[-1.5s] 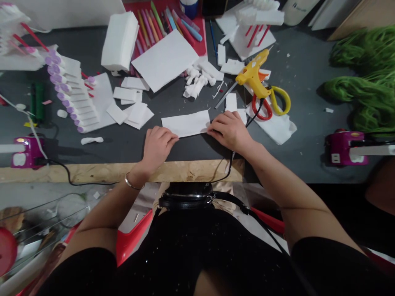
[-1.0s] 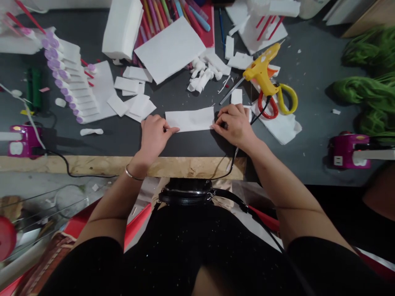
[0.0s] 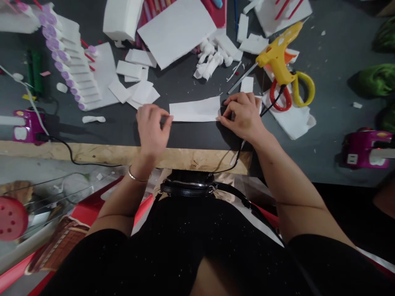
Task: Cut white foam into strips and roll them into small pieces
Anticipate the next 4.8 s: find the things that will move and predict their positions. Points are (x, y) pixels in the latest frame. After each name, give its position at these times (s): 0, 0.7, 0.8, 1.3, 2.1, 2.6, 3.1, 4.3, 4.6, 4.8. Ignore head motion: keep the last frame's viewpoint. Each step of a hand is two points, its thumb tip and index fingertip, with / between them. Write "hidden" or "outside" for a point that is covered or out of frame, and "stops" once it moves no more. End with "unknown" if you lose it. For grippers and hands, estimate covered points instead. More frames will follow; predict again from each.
left hand: (171, 118)/(169, 118) (202, 144)/(201, 122) (202, 144)/(200, 122) (200, 142)/(200, 121) (202, 143)/(200, 120) (188, 119)/(189, 122) (186, 115)/(187, 119) (185, 111)/(176, 115) stops
right hand: (219, 117)/(222, 119) (213, 123)/(200, 116) (213, 123)/(203, 115) (193, 152)/(194, 123) (202, 143)/(213, 118) (220, 119)/(215, 121) (219, 115)/(215, 118) (221, 111)/(222, 114) stops

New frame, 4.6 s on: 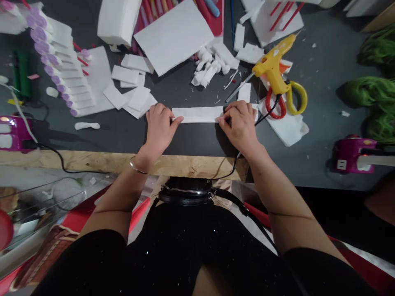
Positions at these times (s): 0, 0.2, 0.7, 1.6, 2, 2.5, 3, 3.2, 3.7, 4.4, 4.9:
left hand: (183, 117)/(172, 121) (183, 117)/(171, 122) (176, 117)/(170, 120) (205, 145)/(203, 124) (206, 146)/(202, 123) (204, 140)/(203, 123) (189, 122)/(191, 128) (188, 121)/(188, 125) (181, 118)/(174, 124) (177, 117)/(171, 116) (176, 118)/(171, 118)
right hand: (218, 118)/(221, 122) (218, 119)/(220, 120) (220, 118)/(221, 108) (218, 118)/(221, 111) (218, 117)/(221, 111) (219, 118)/(219, 120) (216, 122)/(215, 124) (216, 121)/(216, 123) (215, 121)/(220, 125) (216, 121)/(216, 114) (176, 150)/(180, 123)

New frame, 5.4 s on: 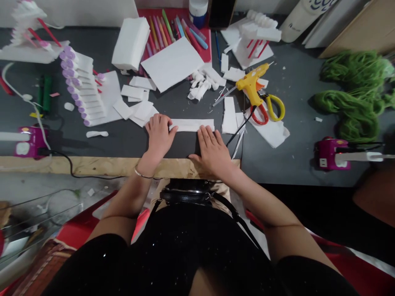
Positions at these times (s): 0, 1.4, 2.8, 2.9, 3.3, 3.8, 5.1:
white foam strip: (191, 125) (191, 127) (193, 124) (194, 124) (204, 117) (189, 104) (207, 123)
left hand: (177, 125)/(169, 126) (175, 134)/(177, 133) (196, 108)/(188, 86) (197, 99)/(190, 90) (202, 94)/(197, 96) (179, 72)/(171, 89) (205, 97)/(199, 99)
right hand: (188, 154)/(196, 130) (214, 130)/(208, 130) (196, 109)/(194, 108) (197, 105)/(197, 106) (197, 98)/(200, 104) (195, 111)/(200, 117) (201, 101)/(204, 109)

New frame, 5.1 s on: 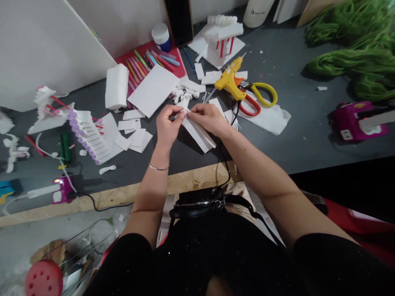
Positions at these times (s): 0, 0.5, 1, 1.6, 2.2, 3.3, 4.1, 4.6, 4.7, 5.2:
white foam strip: (199, 132) (199, 132) (198, 130) (198, 130) (200, 131) (195, 130) (183, 124) (187, 130) stops
left hand: (188, 111)/(184, 114) (190, 114)/(190, 113) (187, 110)/(186, 107) (186, 110)/(182, 109) (189, 111)/(188, 113) (186, 105)/(182, 109) (167, 109)/(164, 109) (194, 109)/(193, 116) stops
right hand: (186, 115)/(192, 120) (187, 112)/(192, 117) (185, 112)/(191, 117) (184, 114)/(191, 120) (184, 110)/(190, 116) (181, 115)/(188, 118) (191, 113)/(202, 112) (192, 110)/(196, 110) stops

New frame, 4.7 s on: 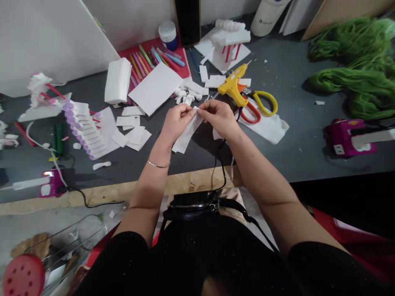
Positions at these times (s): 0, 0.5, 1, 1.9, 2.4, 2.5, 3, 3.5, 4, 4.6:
white foam strip: (187, 132) (188, 133) (188, 133) (189, 129) (190, 128) (190, 128) (191, 131) (191, 125) (192, 125) (191, 130)

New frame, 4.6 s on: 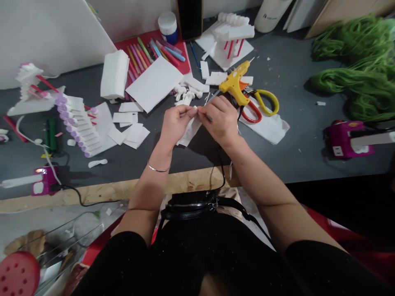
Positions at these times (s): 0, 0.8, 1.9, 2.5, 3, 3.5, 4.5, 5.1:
white foam strip: (190, 128) (191, 121) (193, 119) (193, 123) (193, 119) (193, 118) (192, 121) (194, 118)
right hand: (197, 109)/(196, 118) (196, 110)/(195, 109) (198, 107)/(198, 110) (197, 109)/(193, 108) (195, 109)/(194, 109) (197, 107)/(199, 109) (194, 111)/(194, 113) (199, 106)/(198, 107)

